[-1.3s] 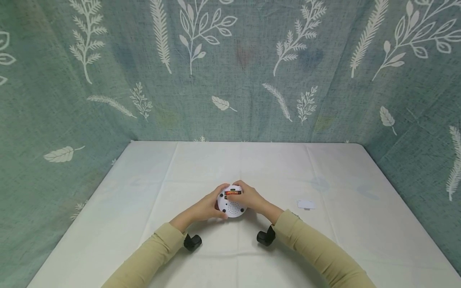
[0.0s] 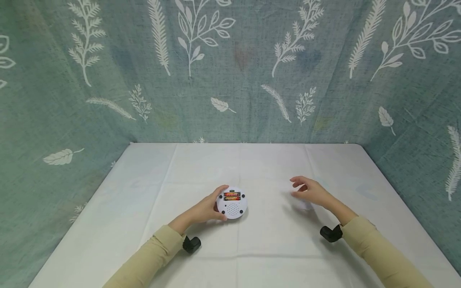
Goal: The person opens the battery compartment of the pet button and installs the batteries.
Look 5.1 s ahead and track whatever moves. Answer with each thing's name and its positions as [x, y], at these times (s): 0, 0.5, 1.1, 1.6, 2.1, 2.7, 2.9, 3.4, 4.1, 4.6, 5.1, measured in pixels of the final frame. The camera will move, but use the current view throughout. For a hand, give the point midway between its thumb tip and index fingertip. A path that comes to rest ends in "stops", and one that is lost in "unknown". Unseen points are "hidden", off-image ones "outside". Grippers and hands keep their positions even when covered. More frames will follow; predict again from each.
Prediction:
small white battery cover: [306, 206] [305, 205] [304, 205] [304, 205] [303, 202] [294, 195] [287, 193] [265, 191] [237, 193] [231, 194] [230, 196]
right hand: [282, 187] [292, 205] [292, 206] [293, 206] [294, 201] [284, 191] [277, 189] [254, 185] [227, 187] [222, 190] [221, 191]

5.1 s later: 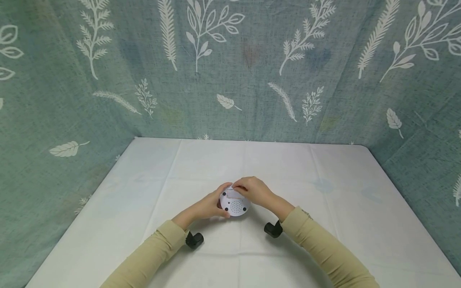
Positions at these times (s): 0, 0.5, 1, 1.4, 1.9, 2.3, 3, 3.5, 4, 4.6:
left hand: [223, 198] [223, 198] [223, 198] [223, 198] [224, 198] [224, 198] [226, 188] [225, 187] stops
right hand: [226, 189] [225, 189] [227, 190] [228, 190] [231, 189] [233, 191] [234, 188] [234, 188] [236, 185] [236, 183]

